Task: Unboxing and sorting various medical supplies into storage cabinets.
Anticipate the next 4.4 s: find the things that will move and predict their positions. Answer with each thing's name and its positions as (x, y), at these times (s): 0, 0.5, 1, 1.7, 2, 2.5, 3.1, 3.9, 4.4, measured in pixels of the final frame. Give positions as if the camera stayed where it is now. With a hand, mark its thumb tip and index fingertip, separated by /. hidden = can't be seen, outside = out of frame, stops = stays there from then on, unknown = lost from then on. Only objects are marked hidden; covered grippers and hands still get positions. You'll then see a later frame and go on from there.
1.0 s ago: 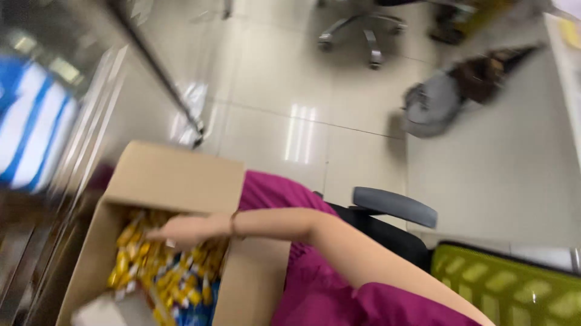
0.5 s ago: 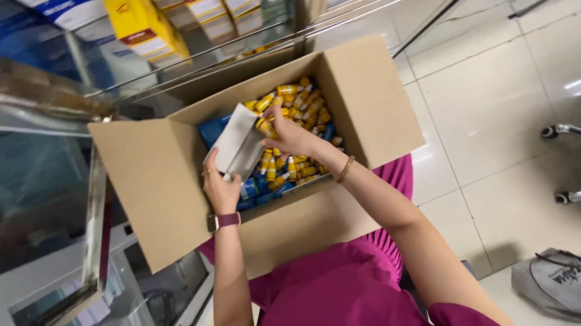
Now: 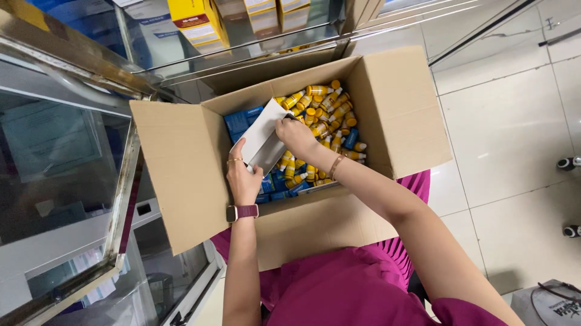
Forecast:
right hand: (290, 136)/(285, 128) (293, 118)/(301, 116) (321, 138)/(311, 133) (291, 138)/(290, 131) (289, 136)/(290, 135) (294, 129)/(302, 126) (320, 109)/(318, 92) (277, 146)/(274, 139) (312, 130)/(313, 120)

